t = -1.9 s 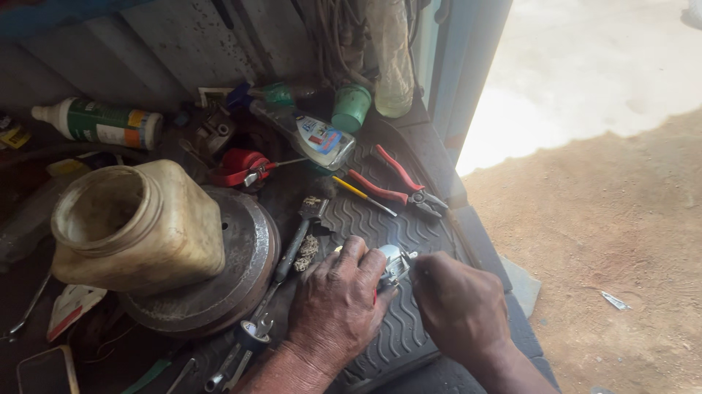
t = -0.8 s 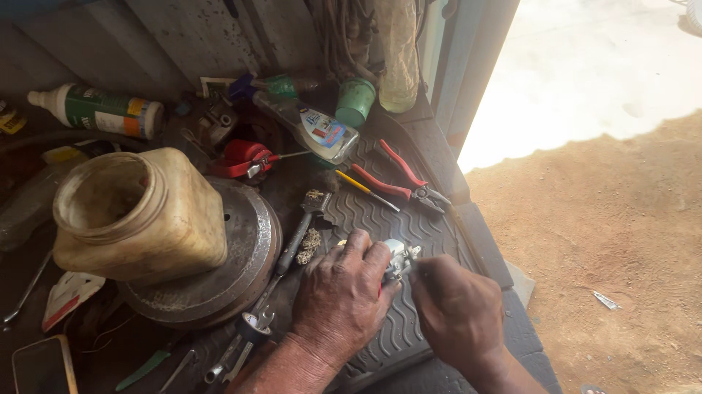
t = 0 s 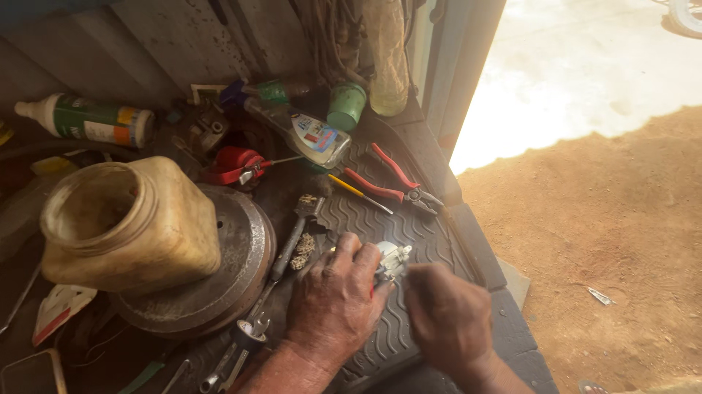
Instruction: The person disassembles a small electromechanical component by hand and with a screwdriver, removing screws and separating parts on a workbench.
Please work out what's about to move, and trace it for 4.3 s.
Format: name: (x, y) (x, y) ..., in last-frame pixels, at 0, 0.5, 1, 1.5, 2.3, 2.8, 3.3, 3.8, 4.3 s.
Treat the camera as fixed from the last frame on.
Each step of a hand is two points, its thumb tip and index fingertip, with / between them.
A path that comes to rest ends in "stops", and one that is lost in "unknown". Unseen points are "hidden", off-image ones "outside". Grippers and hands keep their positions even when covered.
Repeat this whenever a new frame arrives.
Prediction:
silver cylindrical pump with brass bracket: (387, 263) (371, 262) (250, 335) (336, 323) (340, 332) stops
red-handled pliers: (397, 184) (397, 184) (397, 184) (397, 184) (397, 184) (397, 184) (397, 184) (370, 204) (352, 211)
left hand: (388, 289)/(372, 260) (377, 277)/(354, 255) (252, 355)/(224, 335) (345, 390)/(309, 289) outside/(216, 392) outside/(275, 378) (302, 352)/(288, 326) (313, 377)/(295, 342) (333, 340)/(317, 299)
right hand: (408, 280)/(411, 273) (439, 266)/(435, 255) (388, 290)/(388, 254) (414, 301)/(429, 272) (415, 299)/(430, 273) (427, 297)/(436, 272) (428, 231)/(425, 210) (403, 240)/(396, 213) (426, 257)/(431, 238)

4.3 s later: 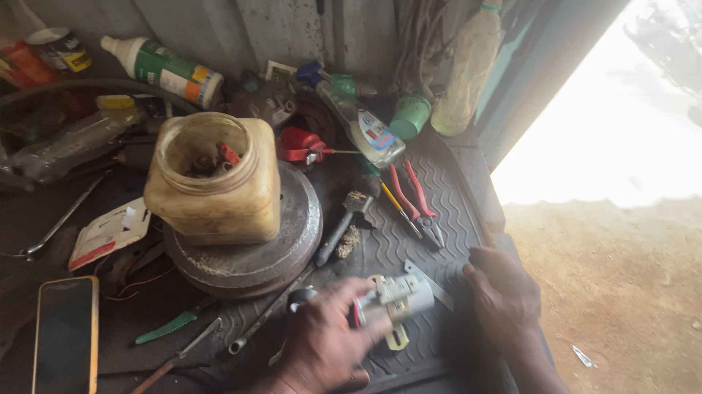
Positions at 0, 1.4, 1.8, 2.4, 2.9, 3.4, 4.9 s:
silver cylindrical pump with brass bracket: (395, 301) (395, 301) (395, 301) (383, 331) (403, 318) (409, 317) (413, 309)
dirty wad of rag: (348, 241) hidden (378, 227) (422, 331) hidden hidden (454, 303)
left hand: (385, 321)/(369, 281) (328, 269)/(345, 247) (376, 241)/(378, 233) (390, 368)/(371, 295) (403, 344)/(390, 306) (393, 328)/(399, 303) (403, 326)/(401, 300)
right hand: (470, 265)/(475, 249) (463, 268)/(466, 255) (489, 268)/(485, 252) (413, 337)/(412, 310) (482, 273)/(470, 265) (419, 329)/(423, 329) (449, 294)/(438, 300)

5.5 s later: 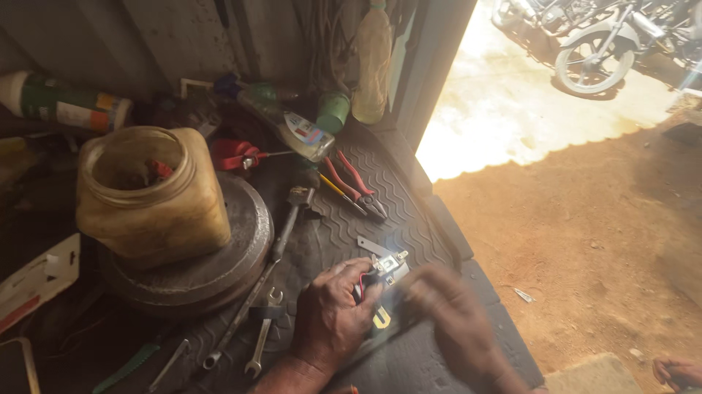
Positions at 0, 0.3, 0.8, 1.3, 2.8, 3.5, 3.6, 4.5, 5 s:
silver cylindrical pump with brass bracket: (384, 274) (384, 272) (382, 269) (376, 286) (351, 256) stops
yellow screwdriver shaft: (341, 194) (341, 194) (341, 194) (341, 194) (341, 194) (341, 194) (329, 176) (469, 308) (470, 267)
green screwdriver handle: (307, 164) (307, 164) (307, 164) (307, 164) (307, 164) (307, 164) (307, 164) (287, 205) (337, 272)
dirty wad of rag: (414, 280) (414, 294) hidden hidden (395, 286) stops
left hand: (377, 279)/(372, 260) (375, 278)/(370, 259) (374, 278)/(370, 260) (373, 279)/(367, 271) (319, 317)/(296, 278) (319, 298)/(302, 259) (317, 295)/(298, 257) (269, 201)/(288, 203) (325, 264)/(316, 262)
right hand: (418, 286)/(404, 288) (422, 294)/(415, 284) (416, 282)/(413, 278) (376, 256)/(374, 256) (407, 224)/(407, 221) (329, 192)/(344, 153) (349, 192)/(350, 166) (475, 334)/(457, 323) (415, 279)/(412, 261)

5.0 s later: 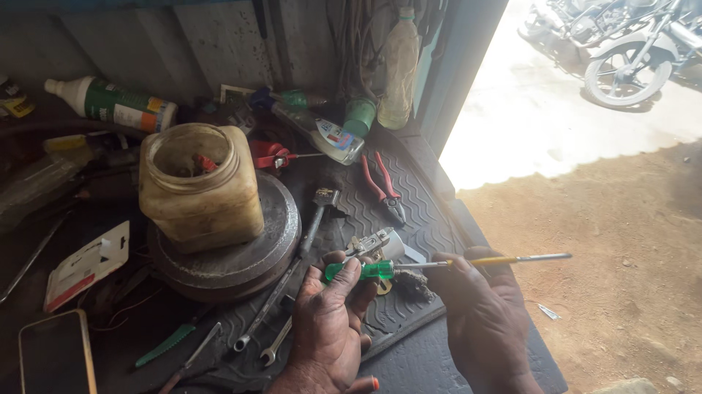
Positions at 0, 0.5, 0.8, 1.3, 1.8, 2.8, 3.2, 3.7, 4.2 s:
silver cylindrical pump with brass bracket: (375, 250) (375, 250) (375, 250) (375, 250) (388, 248) (392, 241) stops
yellow screwdriver shaft: (488, 260) (455, 287) (445, 300) (434, 271) (413, 219) (342, 170) (336, 168) (337, 169) (330, 170)
green screwdriver handle: (360, 270) (356, 275) (358, 277) (393, 287) hidden hidden hidden (445, 189) hidden
left hand: (351, 256)/(342, 256) (355, 272)/(344, 266) (360, 276)/(348, 270) (409, 309)/(392, 281) (392, 260)/(383, 229) (395, 254)/(386, 223) stops
right hand: (435, 276)/(433, 259) (419, 266)/(412, 273) (415, 278)/(407, 285) (398, 319)/(411, 275) (463, 173)/(467, 171) (425, 131)/(431, 117) (412, 139)/(420, 137) (440, 118)/(426, 107) (417, 133)/(406, 141)

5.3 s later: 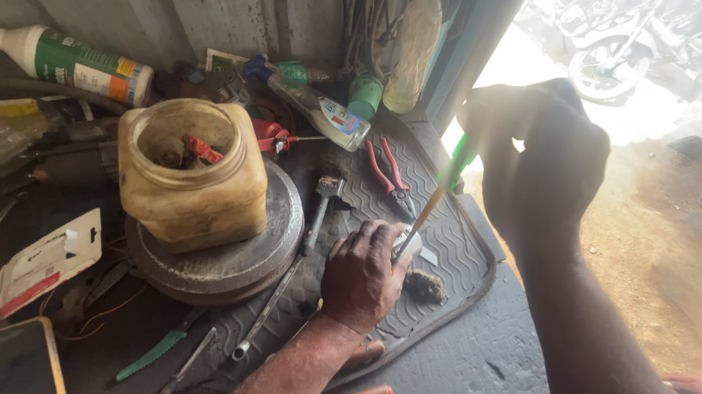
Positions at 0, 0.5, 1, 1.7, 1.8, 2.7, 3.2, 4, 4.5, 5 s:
silver cylindrical pump with brass bracket: (405, 244) (404, 246) (405, 252) (396, 257) stops
yellow screwdriver shaft: (420, 221) (417, 228) (418, 240) (418, 243) (416, 244) (426, 246) (429, 248) (431, 248) (432, 246) (435, 244)
green screwdriver handle: (458, 160) (453, 160) (449, 177) (453, 200) (454, 199) (469, 193) (471, 196) (477, 205) (481, 199) (486, 197)
left hand: (411, 257)/(400, 226) (407, 259)/(397, 228) (392, 261)/(404, 232) (399, 264)/(412, 246) (399, 265)/(413, 247) (401, 267)/(410, 249) (399, 265)/(415, 246) stops
right hand: (498, 109)/(482, 100) (512, 145)/(485, 113) (489, 142)/(476, 127) (502, 166)/(479, 147) (505, 167)/(477, 149) (526, 172)/(503, 151) (535, 172)/(508, 158) (538, 171)/(512, 143) (554, 171)/(515, 142) (547, 172)/(519, 145)

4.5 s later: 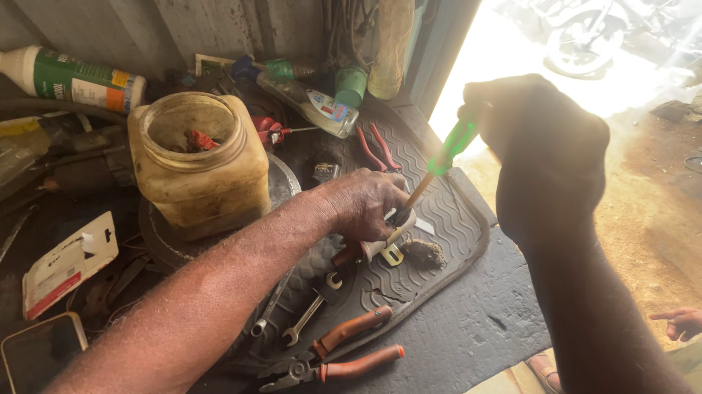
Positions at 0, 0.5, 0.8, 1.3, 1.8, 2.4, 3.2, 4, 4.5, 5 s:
dirty wad of rag: (422, 254) (422, 254) (422, 254) (422, 254) (436, 261) (425, 249) stops
left hand: (394, 235)/(404, 220) (395, 234)/(408, 219) (396, 234)/(411, 218) (396, 228)/(399, 221) (424, 282)/(420, 280) (400, 261)/(396, 255) (394, 240)/(373, 227) (399, 238)/(383, 219) (399, 238)/(372, 206) (398, 235)/(379, 210)

